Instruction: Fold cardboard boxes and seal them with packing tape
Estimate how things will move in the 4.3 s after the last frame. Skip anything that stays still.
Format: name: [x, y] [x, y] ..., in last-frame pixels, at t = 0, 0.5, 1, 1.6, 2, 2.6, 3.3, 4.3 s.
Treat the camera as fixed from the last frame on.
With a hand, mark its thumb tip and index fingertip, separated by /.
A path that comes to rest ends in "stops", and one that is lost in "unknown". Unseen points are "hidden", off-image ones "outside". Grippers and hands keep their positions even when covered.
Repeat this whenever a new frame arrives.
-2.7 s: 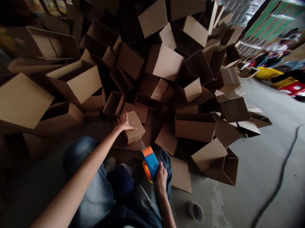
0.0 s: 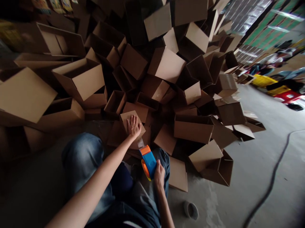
left hand: [140, 123]/[137, 116] [143, 125]/[141, 118] [146, 125]/[142, 117] [143, 122]/[137, 115] [140, 121]/[133, 114] [140, 121]/[133, 113] [140, 124]/[135, 121] [132, 139]/[140, 130]

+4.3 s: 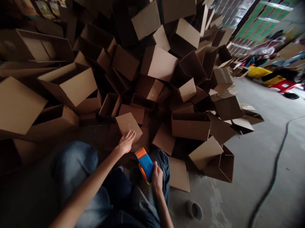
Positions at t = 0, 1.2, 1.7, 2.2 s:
left hand: [127, 143]/[136, 133] [136, 135]/[135, 125] [135, 135]/[134, 126] [121, 121]/[117, 119]

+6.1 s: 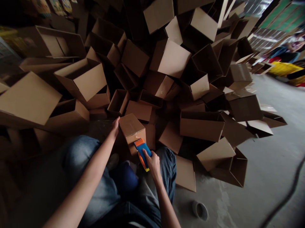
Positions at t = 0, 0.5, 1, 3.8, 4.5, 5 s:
small taped cardboard box: [132, 130] [131, 130] [130, 130] [136, 135] stops
blue and orange tape dispenser: [143, 153] [139, 144] [136, 137] [138, 133] [144, 141] [157, 162]
right hand: [144, 150]/[146, 156] [140, 140]/[142, 147] [137, 133]/[139, 138] [138, 128]/[141, 128] [145, 136]/[148, 136] [159, 157]/[159, 156]

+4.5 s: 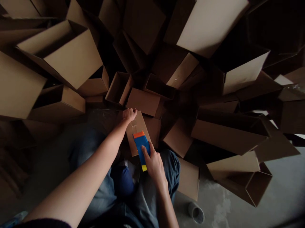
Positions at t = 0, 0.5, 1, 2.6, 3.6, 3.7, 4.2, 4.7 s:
blue and orange tape dispenser: [142, 149] [155, 184] [167, 211] [141, 164] [140, 165] [140, 164] [142, 165] [158, 165]
right hand: [144, 146]/[148, 141] [158, 182]/[159, 172] [170, 209]/[168, 196] [142, 157]/[147, 158] [141, 158]/[145, 158] [141, 158]/[145, 158] [144, 154]/[145, 157] [165, 158]/[164, 158]

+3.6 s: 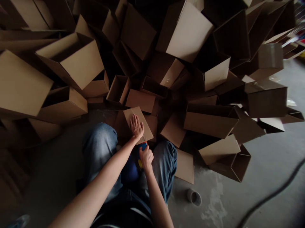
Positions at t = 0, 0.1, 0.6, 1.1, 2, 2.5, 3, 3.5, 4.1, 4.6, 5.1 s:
blue and orange tape dispenser: [142, 154] [142, 153] [143, 156] [158, 150] hidden hidden [218, 181] [184, 146] [175, 137] [156, 131] [154, 133]
left hand: [142, 123]/[137, 116] [142, 123]/[137, 116] [144, 124]/[137, 116] [144, 125]/[138, 116] [146, 126]/[148, 124] [137, 119]/[140, 119] [138, 119]/[140, 118] [105, 114]/[104, 113] [104, 114]/[103, 115] [123, 113]/[124, 114] [123, 116]/[123, 117]
right hand: [143, 148]/[146, 148] [142, 147]/[146, 148] [145, 145]/[146, 148] [163, 143]/[163, 145] unknown

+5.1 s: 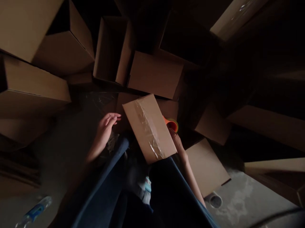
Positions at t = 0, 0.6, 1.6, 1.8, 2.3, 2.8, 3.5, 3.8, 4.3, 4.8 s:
small taped cardboard box: [149, 129] [151, 128] [147, 128] [144, 126] [142, 116] [139, 116] [138, 117] [138, 114] stops
blue and orange tape dispenser: [170, 125] [169, 120] [175, 117] stops
left hand: [118, 116]/[120, 116] [146, 98]/[140, 88] [136, 97]/[133, 100] [124, 97]/[121, 103] [114, 98]/[110, 99] [139, 93]/[138, 97] [137, 94]/[137, 96] [137, 94]/[138, 97] [142, 93]/[142, 96] [137, 92]/[138, 95]
right hand: [164, 131]/[163, 129] [179, 129]/[173, 122] [168, 141]/[168, 149] [160, 134]/[160, 137] [168, 110]/[175, 100] [143, 94]/[143, 91] [149, 93]/[146, 91] [166, 95]/[166, 92] [166, 98]/[165, 98] [164, 99]/[165, 96]

